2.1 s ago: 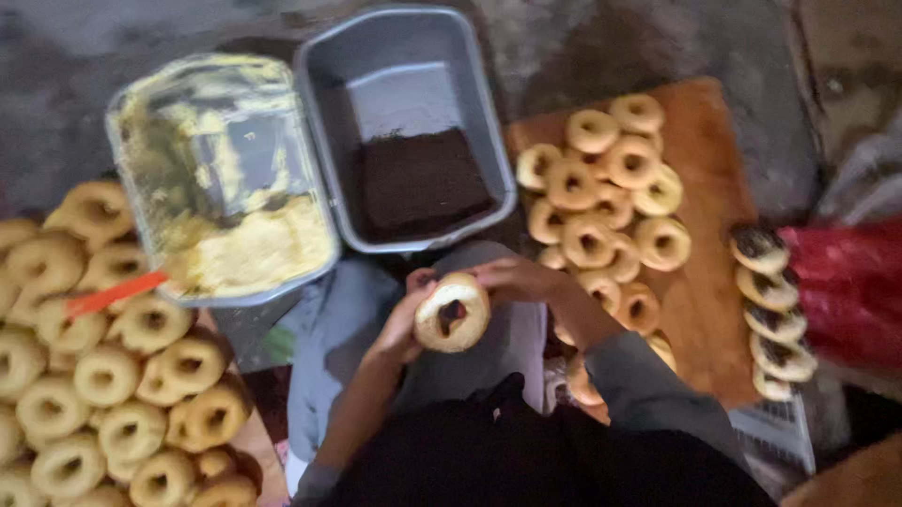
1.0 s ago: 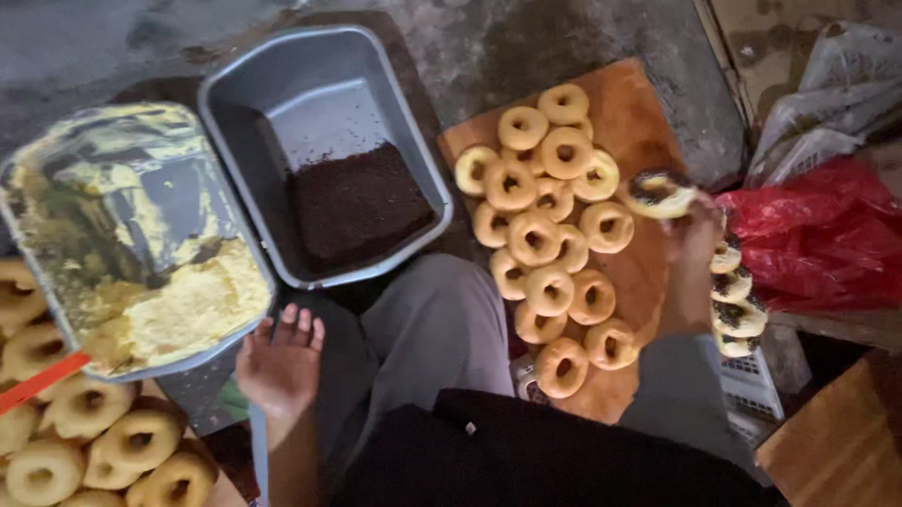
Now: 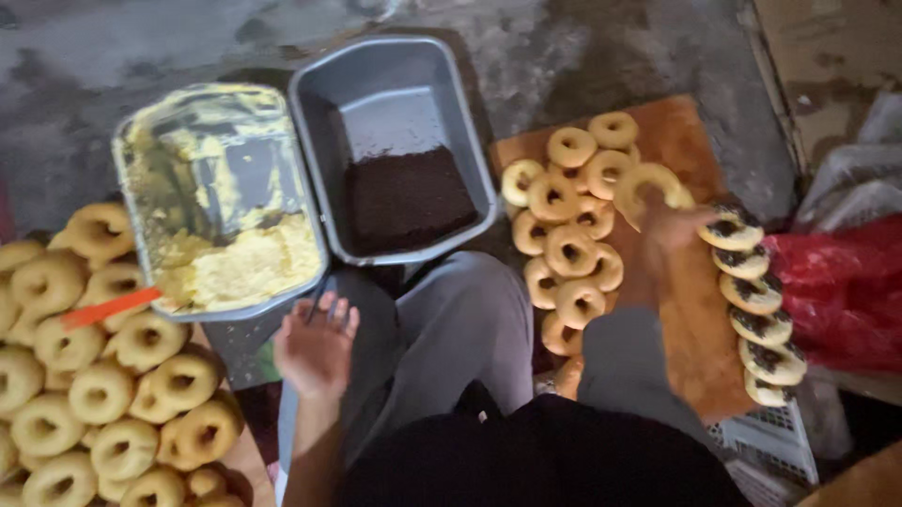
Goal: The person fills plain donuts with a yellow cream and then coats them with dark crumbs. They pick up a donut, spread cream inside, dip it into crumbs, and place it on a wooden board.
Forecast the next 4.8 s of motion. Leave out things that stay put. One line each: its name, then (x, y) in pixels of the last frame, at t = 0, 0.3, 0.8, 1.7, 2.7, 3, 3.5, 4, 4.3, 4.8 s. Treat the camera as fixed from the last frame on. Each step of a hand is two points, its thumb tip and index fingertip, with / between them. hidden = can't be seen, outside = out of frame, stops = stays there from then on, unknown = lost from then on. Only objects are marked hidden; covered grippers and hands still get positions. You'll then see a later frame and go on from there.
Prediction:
ring donut: (648, 193) (408, 281) (228, 279) (203, 377) (243, 348) (384, 184) (458, 207) (706, 164) (704, 177) (706, 179)
ring donut: (479, 264) (402, 299) (276, 333) (268, 350) (313, 336) (339, 315) (345, 320) (366, 295) (391, 294) (428, 184)
left hand: (284, 318)/(308, 302) (352, 304)/(387, 275) (213, 364)/(247, 326) (210, 362)/(237, 326) (253, 336)/(286, 304) (289, 321)/(318, 299) (306, 320)/(327, 300) (321, 300)/(358, 268) (354, 291)/(384, 270) (331, 310)/(346, 296)
right hand: (679, 186)/(672, 179) (438, 255)/(435, 229) (251, 305)/(233, 293) (267, 361)/(227, 350) (312, 367)/(268, 336) (392, 202)/(382, 180) (500, 194)/(484, 181) (721, 173)/(738, 161) (719, 177)/(724, 165) (421, 196)/(415, 182)

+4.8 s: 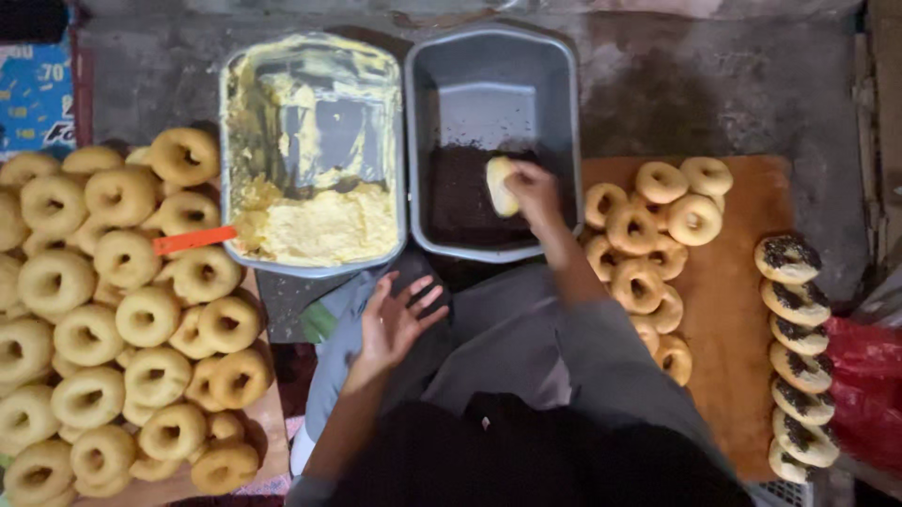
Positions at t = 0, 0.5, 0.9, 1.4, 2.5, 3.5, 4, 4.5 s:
ring donut: (502, 184) (562, 216) (782, 208) stops
ring donut: (706, 176) (706, 176) (706, 176) (706, 176) (726, 133) (314, 222) (269, 257) (280, 255)
ring donut: (693, 220) (693, 220) (693, 220) (693, 220) (693, 220) (347, 282) (341, 268) (344, 265)
left hand: (386, 284)/(401, 273) (355, 283)/(380, 274) (367, 268)/(396, 258) (371, 258)/(399, 249) (369, 257)/(400, 247) (283, 309)/(315, 286) (265, 290)/(293, 266) (265, 289)/(297, 264)
right hand: (494, 195)/(490, 179) (594, 204)/(578, 195) (796, 222)/(814, 215) (746, 261)/(808, 224) (702, 149)/(755, 125) (339, 224)/(327, 203) (322, 264)/(301, 242) (320, 269)/(302, 243)

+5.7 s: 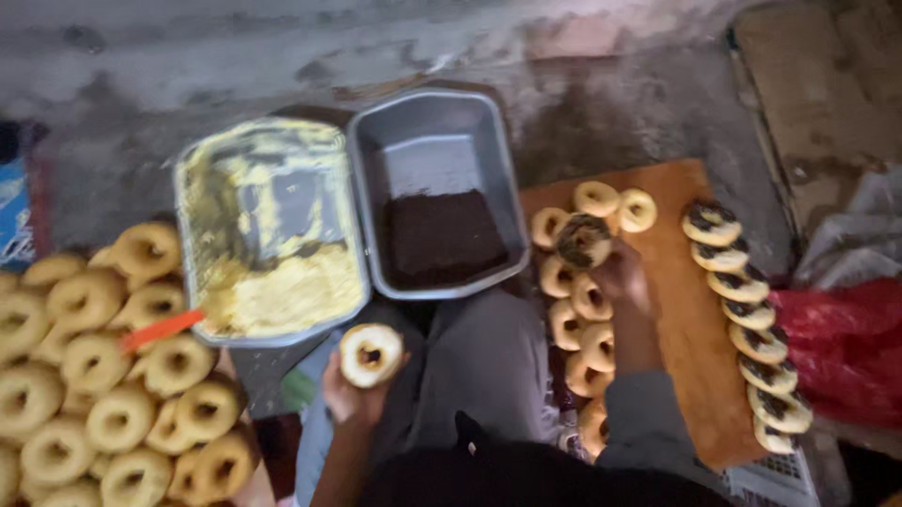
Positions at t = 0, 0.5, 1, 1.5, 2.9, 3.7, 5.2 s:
ring donut: (582, 241) (682, 192) (701, 205) stops
ring donut: (371, 353) (398, 310) (456, 303) (457, 248) (692, 179) stops
ring donut: (636, 210) (636, 210) (636, 210) (636, 210) (627, 185) (318, 338) (315, 329)
ring donut: (596, 199) (596, 199) (596, 199) (596, 199) (596, 199) (339, 351) (336, 335)
left hand: (334, 355)/(365, 333) (368, 311)/(392, 286) (408, 310)/(422, 301) (323, 356)/(345, 343) (300, 342)/(326, 319) (276, 379)/(289, 365) (270, 364)/(301, 339)
right hand: (612, 239)/(594, 227) (699, 187)/(704, 182) (488, 258)/(476, 251) (463, 239)/(458, 233) (626, 195)/(637, 187) (338, 345)/(324, 324) (332, 369)/(309, 345)

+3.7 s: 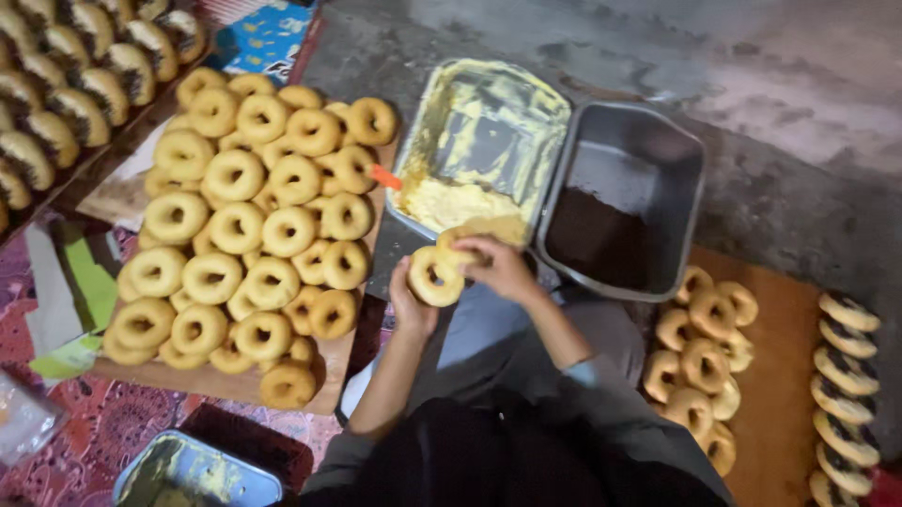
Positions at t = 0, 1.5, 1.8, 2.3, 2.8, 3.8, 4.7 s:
ring donut: (461, 246) (484, 233) (561, 213) (632, 250) outside outside outside
ring donut: (435, 276) (436, 263) (458, 268) (481, 288) (463, 278) (498, 300) (608, 256)
left hand: (409, 259)/(421, 256) (408, 246)/(439, 241) (436, 249)/(468, 248) (458, 267)/(493, 268) (444, 261)/(476, 257) (485, 275)/(518, 286) (497, 263)/(520, 266)
right hand: (467, 263)/(465, 240) (462, 276)/(461, 245) (564, 234)/(562, 208) (649, 258)/(642, 244) outside (678, 384)/(674, 364) (636, 260)/(627, 247)

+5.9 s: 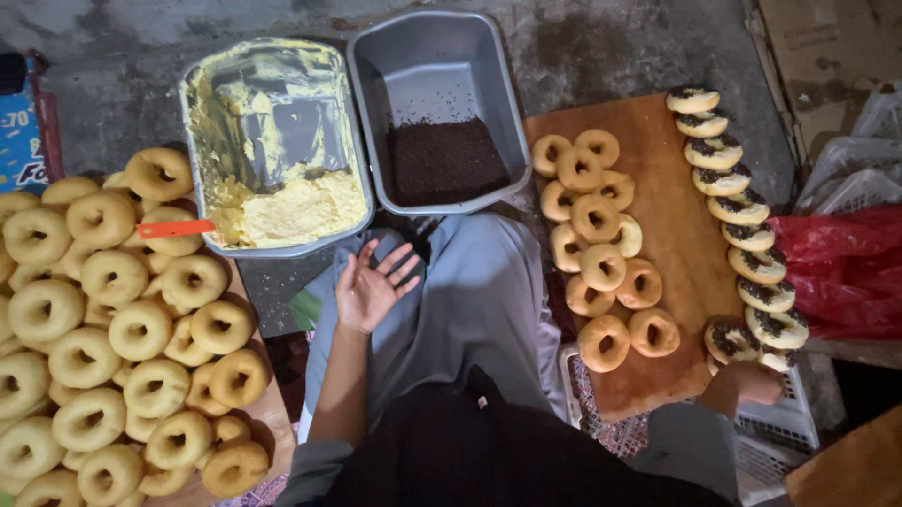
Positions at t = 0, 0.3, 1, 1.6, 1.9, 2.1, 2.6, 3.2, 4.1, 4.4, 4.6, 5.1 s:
ring donut: (654, 332) (654, 332) (622, 278) (297, 200) (293, 205) (261, 285) (303, 209) (339, 210) (677, 260) (715, 295) (715, 306) (713, 306)
ring donut: (602, 266) (602, 266) (444, 283) (317, 297) (288, 290) (296, 297) (301, 275) (305, 270) (358, 268) (347, 270) (347, 271) (441, 255)
left hand: (349, 255)/(374, 241) (350, 255)/(376, 241) (388, 267)/(413, 252) (269, 304)/(301, 280) (240, 303)/(275, 274) (258, 295)/(283, 271) (270, 290)/(289, 260) (263, 279)/(293, 248) (317, 272)/(346, 248) (309, 275)/(341, 250) (306, 274)/(341, 250) (404, 245)/(419, 247)
right hand: (719, 350)/(740, 359) (648, 293)/(680, 291) (577, 272)/(577, 257) (323, 233)/(305, 214) (306, 236)/(286, 222) (303, 274)/(277, 261) (306, 251)/(290, 231) (384, 208)/(360, 186) (693, 265)/(689, 249) (713, 308)/(735, 306) (730, 309)/(758, 305) (459, 218)/(442, 214)

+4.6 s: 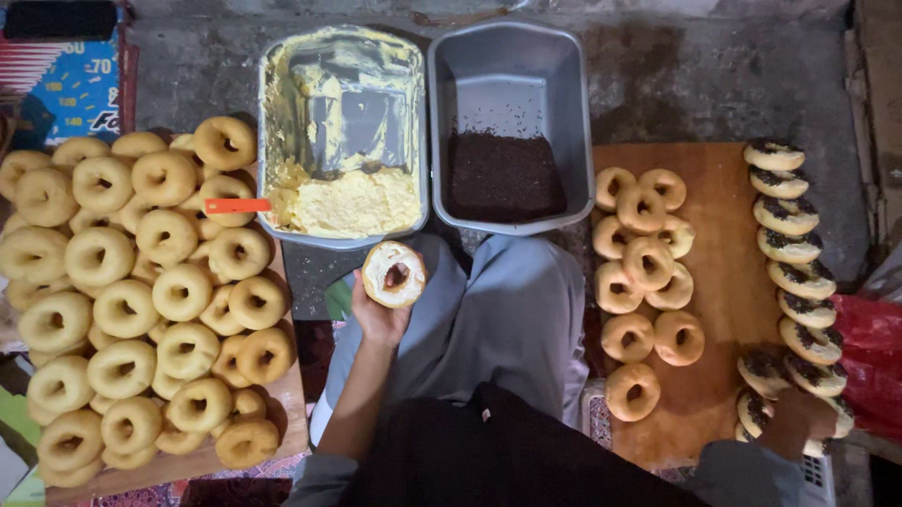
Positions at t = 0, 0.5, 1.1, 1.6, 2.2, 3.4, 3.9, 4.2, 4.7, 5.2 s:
ring donut: (393, 275) (488, 272) (528, 191) (732, 297) (768, 339) (768, 339) (768, 339) (768, 339) hidden hidden
ring donut: (678, 338) (678, 338) (678, 338) (678, 338) (678, 338) (703, 345) (608, 337) (397, 269) (324, 186) (324, 225)
ring donut: (631, 392) (631, 392) (631, 392) (631, 392) (631, 392) (631, 392) (573, 334) (399, 278) (291, 274) (319, 273)
left hand: (352, 269)/(390, 252) (452, 255)/(466, 258) (399, 255)/(422, 247) (384, 255)/(415, 246) (379, 257)/(414, 247) (378, 255)/(414, 244) (436, 286)/(467, 277) (367, 274)/(406, 254) (250, 288)/(288, 259) (282, 280)/(306, 258)
right hand: (781, 379)/(813, 380) (513, 237)/(495, 229) (551, 174)/(541, 172) (757, 308)/(752, 300) (745, 375)/(806, 358) (686, 347)/(738, 334) (593, 344)/(607, 314) (423, 298)/(422, 265) (333, 209)/(319, 193) (325, 257)/(310, 239)

